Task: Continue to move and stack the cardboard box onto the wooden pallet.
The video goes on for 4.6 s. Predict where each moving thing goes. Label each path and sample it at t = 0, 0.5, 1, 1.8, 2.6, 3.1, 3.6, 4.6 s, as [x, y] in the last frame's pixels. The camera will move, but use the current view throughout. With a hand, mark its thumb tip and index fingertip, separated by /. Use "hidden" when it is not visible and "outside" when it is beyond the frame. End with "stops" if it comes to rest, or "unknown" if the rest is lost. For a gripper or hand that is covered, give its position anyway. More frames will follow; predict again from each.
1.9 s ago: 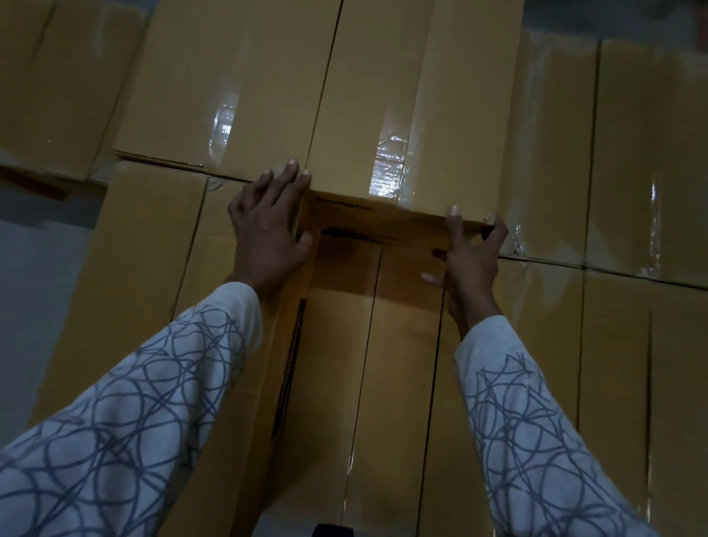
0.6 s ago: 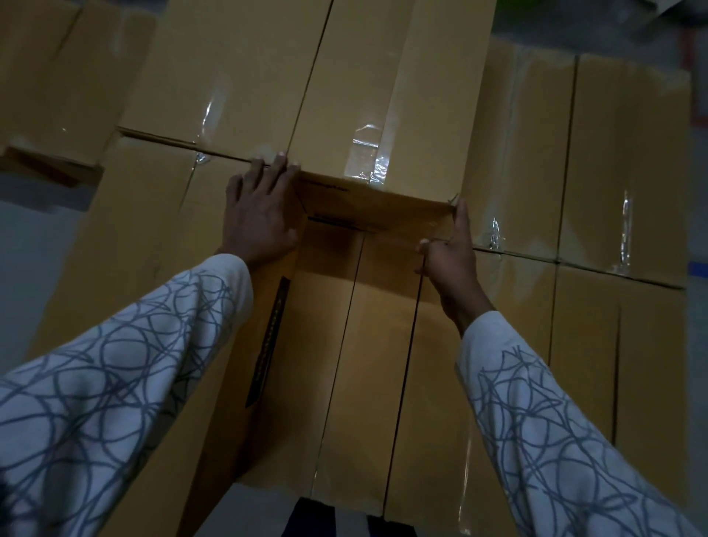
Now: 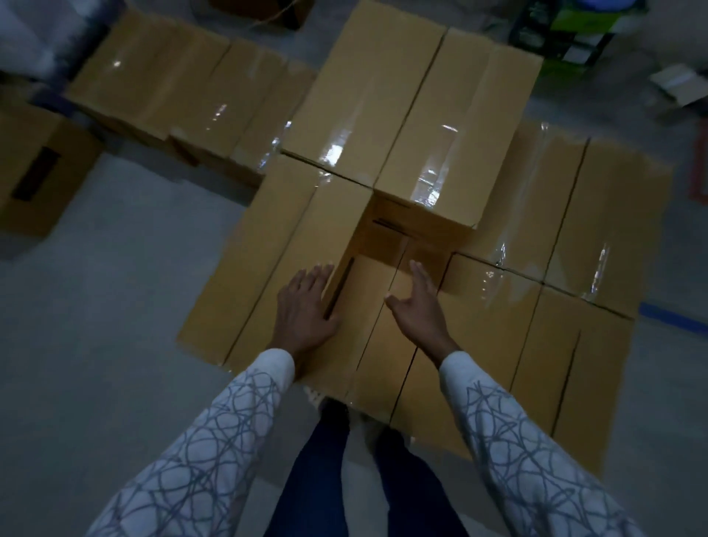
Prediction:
taped brown cardboard box: [35, 166] [35, 166] [35, 166] [35, 166] [30, 165] [41, 170] outside outside
left hand: [339, 316]/[327, 264] [109, 460]/[111, 438] outside outside outside outside outside outside
right hand: [386, 294]/[412, 260] [114, 444]/[128, 421] outside outside [16, 162]/[59, 169] [31, 164]/[36, 176] outside outside

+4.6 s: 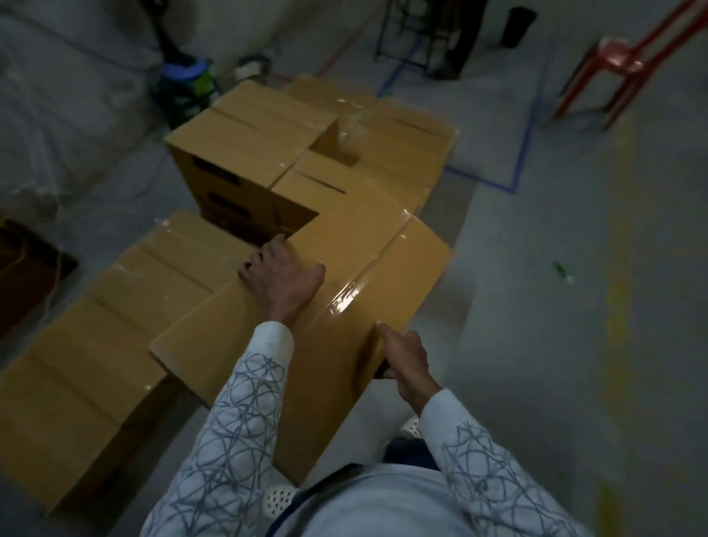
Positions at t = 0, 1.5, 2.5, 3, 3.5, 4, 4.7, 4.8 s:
taped brown cardboard box: [315, 319] [513, 77] [393, 89] [356, 106] [356, 105] [350, 98] [330, 90] [328, 89]
left hand: [321, 265]/[283, 240] [521, 40]/[496, 33] [393, 87]/[382, 87] [363, 103]/[350, 103] [397, 133]/[376, 133] [381, 131]/[372, 130] [349, 121]/[348, 123] [347, 119]/[346, 122]
right hand: [378, 320]/[388, 335] [557, 67]/[559, 83] [399, 66]/[403, 67] [365, 85]/[364, 81] [413, 107]/[401, 94] [400, 106]/[392, 99] [374, 101]/[368, 91] [371, 100]/[365, 90]

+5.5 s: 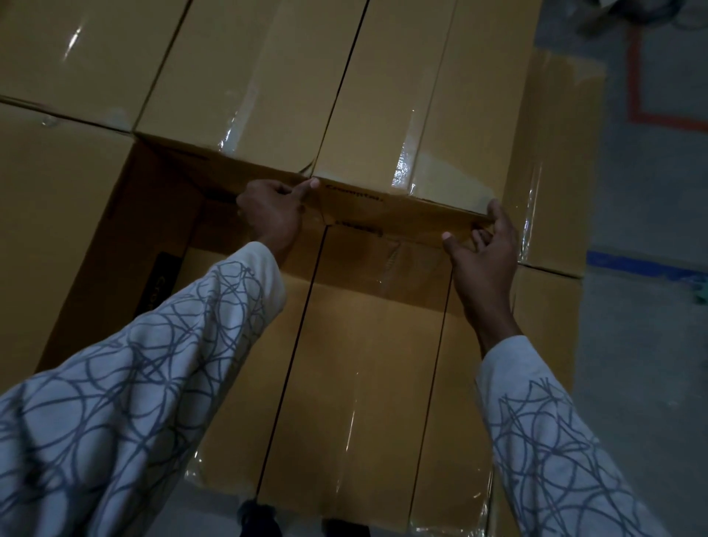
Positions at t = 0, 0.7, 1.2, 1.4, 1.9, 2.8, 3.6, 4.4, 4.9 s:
taped brown cardboard box: [426, 109] [424, 83] stops
left hand: [316, 175]/[302, 195] [317, 253]/[300, 234] [227, 494]/[223, 458] outside unknown
right hand: [446, 234]/[494, 201] [391, 297]/[442, 248] outside/[325, 461] outside unknown

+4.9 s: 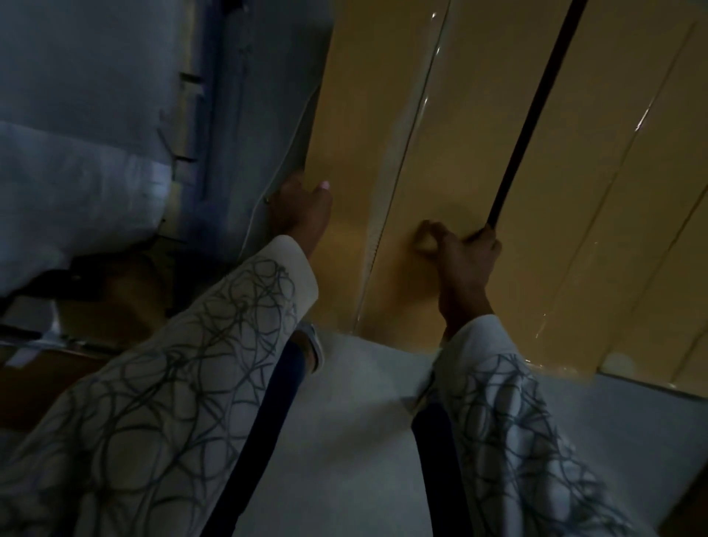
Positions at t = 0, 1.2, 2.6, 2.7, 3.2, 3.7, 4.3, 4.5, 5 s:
taped brown cardboard box: [415, 155] hidden outside outside outside outside outside outside hidden

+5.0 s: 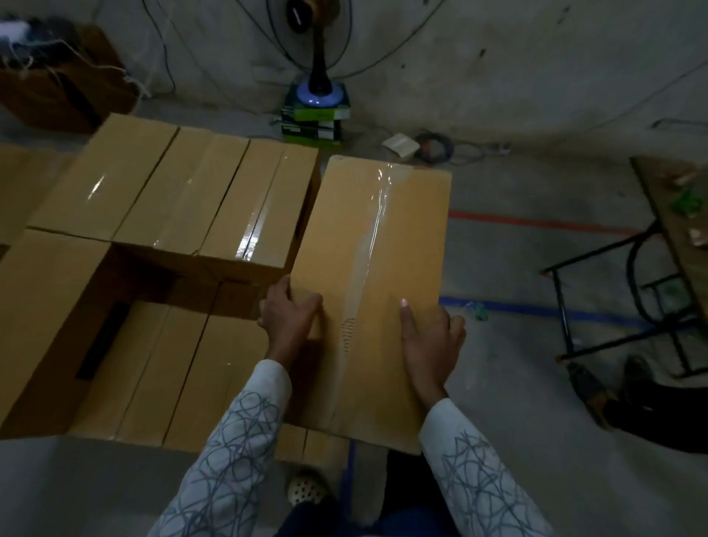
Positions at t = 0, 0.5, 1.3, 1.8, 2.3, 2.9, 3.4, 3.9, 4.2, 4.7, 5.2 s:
taped brown cardboard box: [365, 297] [340, 235] [337, 228] [336, 225] [338, 231] [341, 216] [341, 215] [341, 222] [341, 222] [340, 219] [329, 220]
left hand: [317, 293]/[292, 274] [318, 228]/[296, 224] [331, 284]/[309, 292] [314, 250]/[295, 281] [307, 263]/[293, 286] [314, 245]/[295, 265] [314, 249]/[295, 264] [302, 260]/[280, 270] [301, 260]/[282, 268] [300, 253]/[279, 266] [323, 247]/[292, 260]
right hand: [405, 301]/[427, 310] [362, 231]/[382, 237] [358, 245]/[362, 239] [335, 202]/[334, 195] [325, 176]/[329, 165] [326, 165]/[330, 156] [325, 162]/[328, 157] [330, 163]/[323, 148] [329, 164]/[322, 148] [328, 164]/[315, 152] [339, 183]/[324, 166]

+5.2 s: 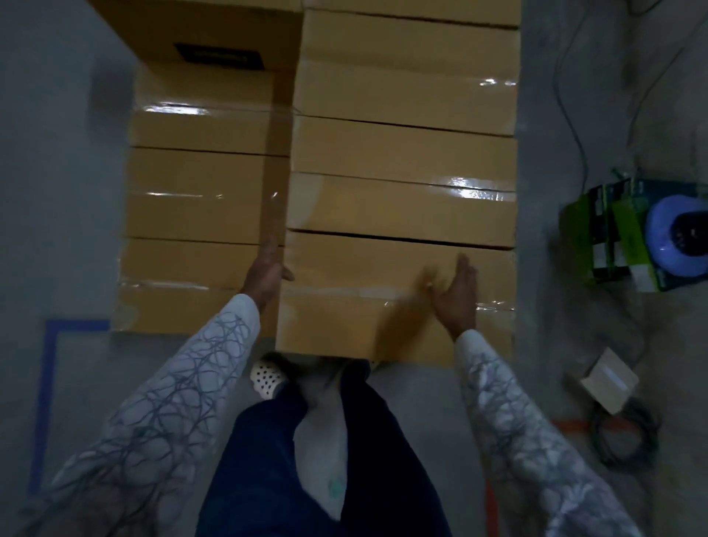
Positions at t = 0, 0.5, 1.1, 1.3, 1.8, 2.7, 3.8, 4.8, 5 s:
left hand: [291, 279]/[276, 237] [97, 434]/[76, 391] outside outside outside outside outside outside outside
right hand: [429, 291]/[462, 263] [136, 427]/[136, 377] outside outside outside outside outside outside outside

